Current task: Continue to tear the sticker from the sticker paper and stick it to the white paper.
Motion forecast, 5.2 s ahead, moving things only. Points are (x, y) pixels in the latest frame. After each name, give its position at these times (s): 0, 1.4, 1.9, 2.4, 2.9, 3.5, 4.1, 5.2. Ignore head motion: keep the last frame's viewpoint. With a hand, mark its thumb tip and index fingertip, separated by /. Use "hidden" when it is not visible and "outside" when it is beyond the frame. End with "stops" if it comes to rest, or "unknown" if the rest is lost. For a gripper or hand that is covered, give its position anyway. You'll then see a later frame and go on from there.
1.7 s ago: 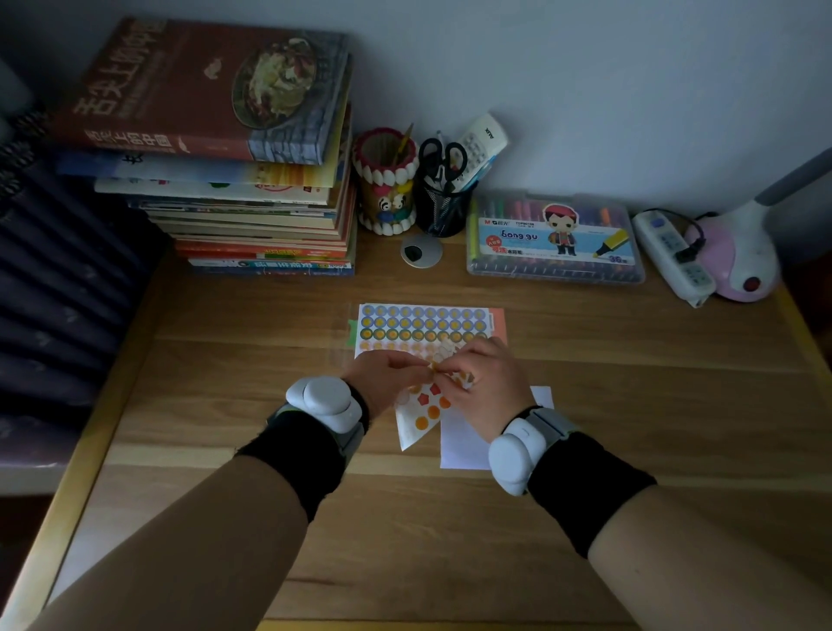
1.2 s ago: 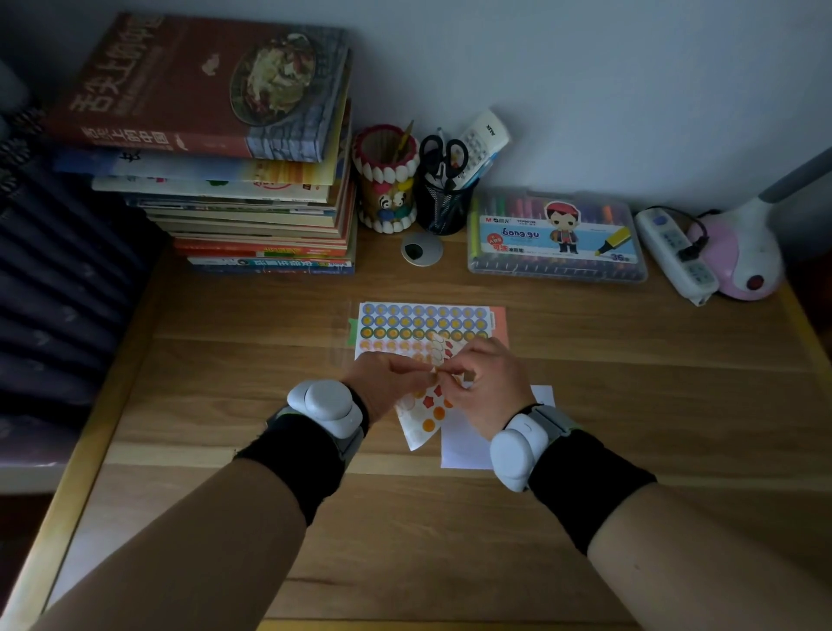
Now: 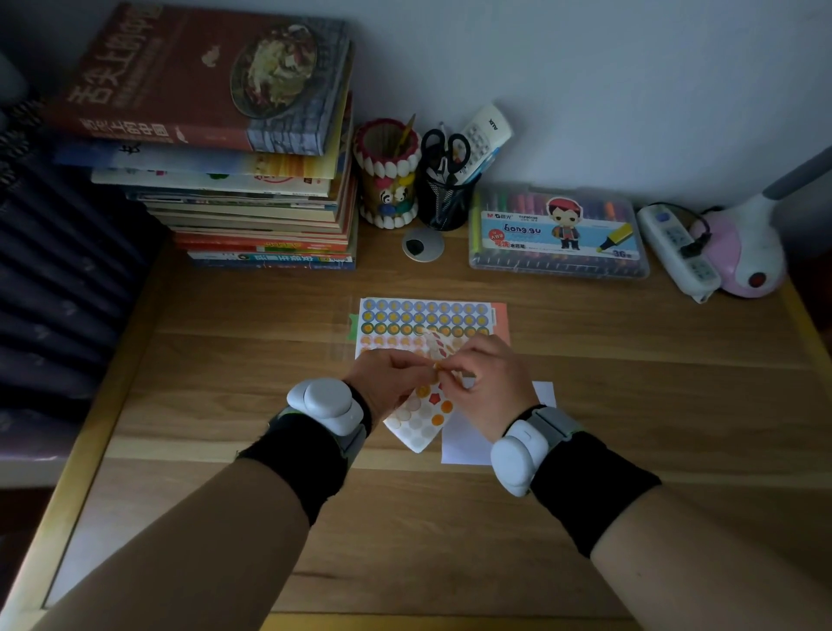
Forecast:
narrow sticker sheet with orange dots and red flowers: (428, 393) (441, 395) (441, 373) (440, 388) (439, 382) (422, 402) (423, 401) (416, 400)
left hand: (433, 374)/(436, 372) (429, 345)/(433, 360) (430, 354)/(430, 356) (429, 354)/(431, 359) (432, 368)/(437, 358) (431, 376)/(440, 357) (435, 372)/(439, 359) (426, 372)/(431, 360)
right hand: (439, 367)/(439, 370) (441, 366)/(436, 365) (438, 360)/(437, 352) (436, 366)/(433, 361) (439, 360)/(436, 350) (440, 371)/(435, 358) (439, 368)/(441, 365) (450, 371)/(448, 373)

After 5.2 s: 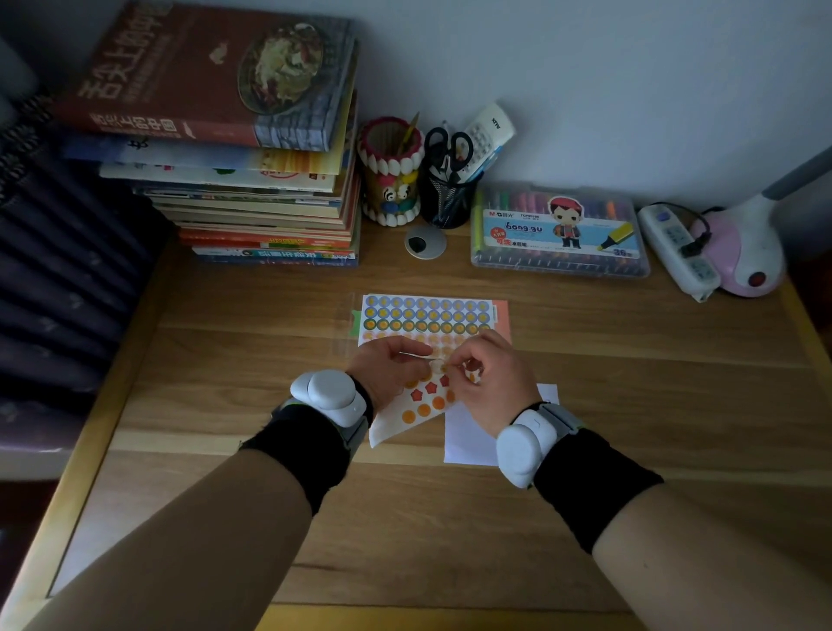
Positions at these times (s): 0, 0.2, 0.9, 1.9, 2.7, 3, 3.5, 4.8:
narrow sticker sheet with orange dots and red flowers: (419, 393) (415, 390) (437, 352) stops
round yellow sticker: (443, 366) (456, 357) (478, 379) (470, 378) (470, 379) (474, 380) (474, 385) (468, 386)
left hand: (428, 368)/(433, 355) (416, 363)/(421, 351) (461, 387)/(456, 387) (466, 378)/(462, 384) (467, 379)/(465, 387) (463, 384)/(462, 382) (456, 412)/(453, 376) (456, 412)/(457, 377)
right hand: (451, 366)/(450, 368) (460, 359)/(459, 360) (476, 381)/(487, 378) (470, 381)/(481, 378) (470, 383)/(480, 379) (472, 383)/(486, 381) (478, 383)/(481, 390) (472, 383)/(477, 392)

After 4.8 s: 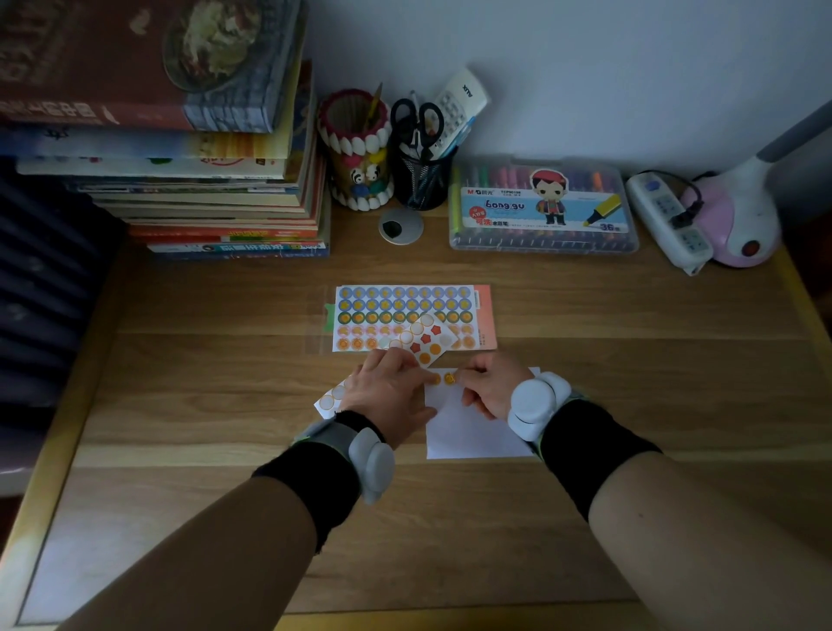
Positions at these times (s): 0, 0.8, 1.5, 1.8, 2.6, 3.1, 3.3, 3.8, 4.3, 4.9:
right hand: (454, 375)/(459, 384) (473, 374)/(457, 356) (471, 405)/(454, 369) (468, 409)/(452, 382) (466, 411)/(450, 382) (466, 405)/(453, 374) (469, 409)/(459, 381) (463, 409)/(444, 378) (470, 409)/(455, 379) (462, 400)/(446, 370)

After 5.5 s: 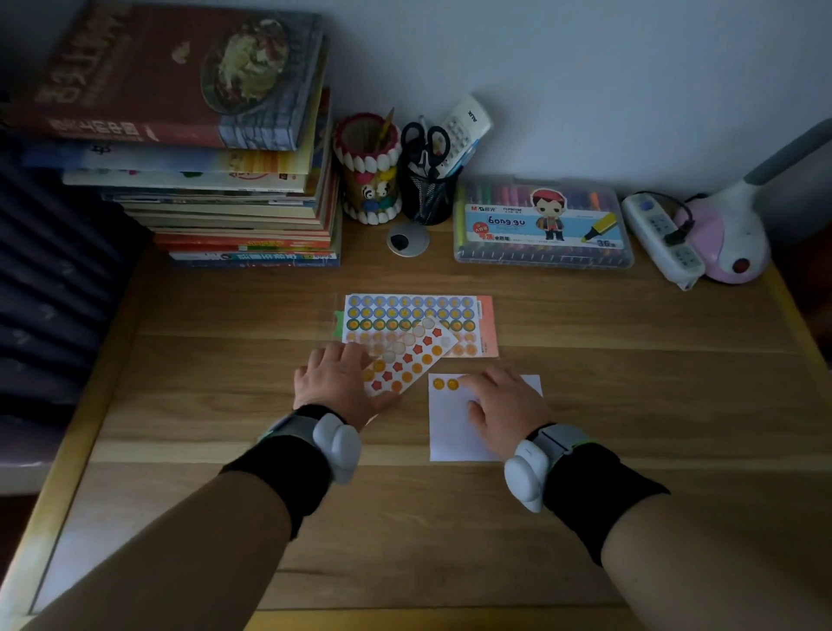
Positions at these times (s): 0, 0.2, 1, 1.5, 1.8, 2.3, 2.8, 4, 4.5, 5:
narrow sticker sheet with orange dots and red flowers: (393, 368) (390, 369) (396, 356) (414, 361) (419, 359) (424, 372) (428, 375) (414, 387) (413, 384) (413, 378)
round yellow sticker: hidden hidden (391, 341) (391, 341) (391, 341) (391, 341) (417, 356) stops
left hand: (401, 390)/(367, 354) (402, 391)/(366, 353) (406, 347)/(404, 347) (389, 327)/(408, 338) (404, 353)/(403, 341) (418, 362)/(413, 352) (414, 342)/(417, 352) (423, 369)/(429, 352) (422, 366)/(428, 350) (419, 359)/(423, 344)
right hand: (468, 397)/(456, 373) (458, 397)/(448, 378) (420, 372)/(421, 375) (430, 367)/(436, 368) (438, 363)/(448, 361) (428, 363)/(428, 347) (426, 368)/(420, 354) (432, 358)/(422, 346) (440, 361)/(421, 351) (435, 358)/(418, 328)

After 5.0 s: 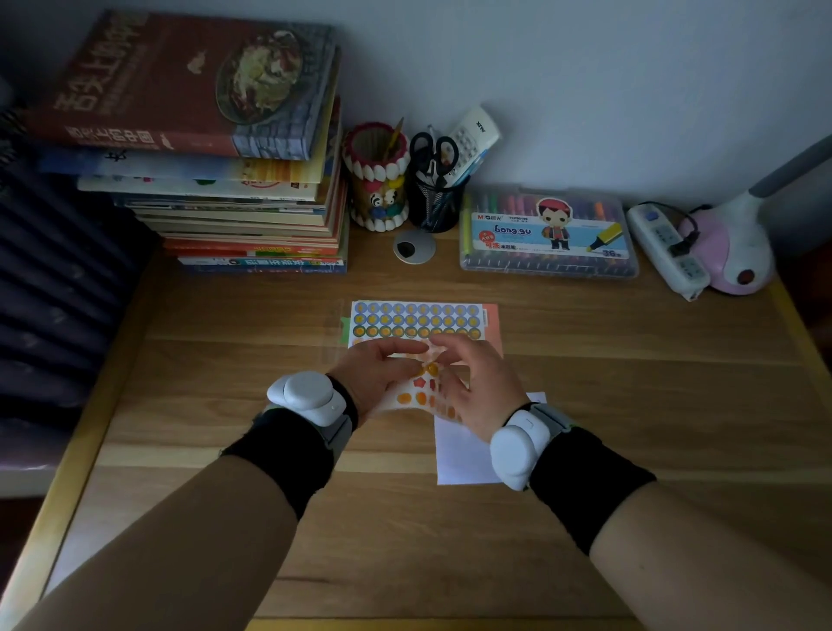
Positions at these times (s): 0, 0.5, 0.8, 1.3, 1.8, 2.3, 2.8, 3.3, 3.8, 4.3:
narrow sticker sheet with orange dots and red flowers: (421, 386) (424, 360) (422, 365) (423, 370) (422, 373) (418, 384) (419, 387) (424, 376) (425, 370) (403, 361)
round yellow sticker: (433, 370) (434, 340) (438, 353) (440, 358) (438, 365) (435, 366) (437, 366) (440, 365) (440, 365) (462, 361)
left hand: (426, 367)/(431, 352) (424, 345)/(426, 344) (424, 351)/(431, 347) (425, 355)/(433, 353) (423, 359)/(431, 359) (421, 362)/(429, 366) (423, 362)/(430, 369) (422, 359)/(430, 363) (425, 361)/(432, 362) (404, 346)/(404, 357)
right hand: (442, 366)/(426, 336) (442, 347)/(446, 336) (438, 356)/(435, 338) (438, 359)/(436, 349) (441, 363)/(429, 349) (442, 366)/(426, 348) (442, 370)/(433, 364) (440, 365)/(444, 347) (435, 362)/(444, 359) (458, 358)/(458, 360)

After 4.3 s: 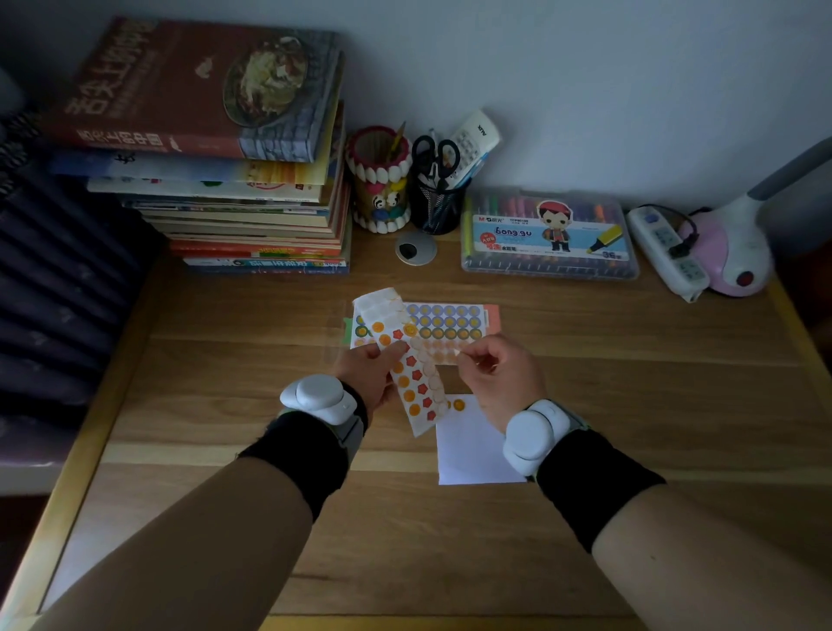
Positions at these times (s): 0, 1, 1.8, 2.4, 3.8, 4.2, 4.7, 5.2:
round yellow sticker: (463, 356) (443, 368) (447, 367) (451, 375) (459, 394) (471, 392) (497, 382) (492, 395)
left hand: (405, 346)/(406, 357) (441, 353)/(442, 375) (428, 367)/(443, 368) (429, 380)/(449, 376) (454, 387)/(452, 399) (446, 389)/(454, 384) (437, 392)/(439, 375) (462, 439)/(462, 383)
right hand: (459, 357)/(460, 360) (446, 370)/(449, 374) (457, 361)/(465, 376) (452, 376)/(463, 379) (462, 395)/(473, 395) (467, 394)/(486, 393) (494, 383)/(506, 385) (491, 394)/(500, 399)

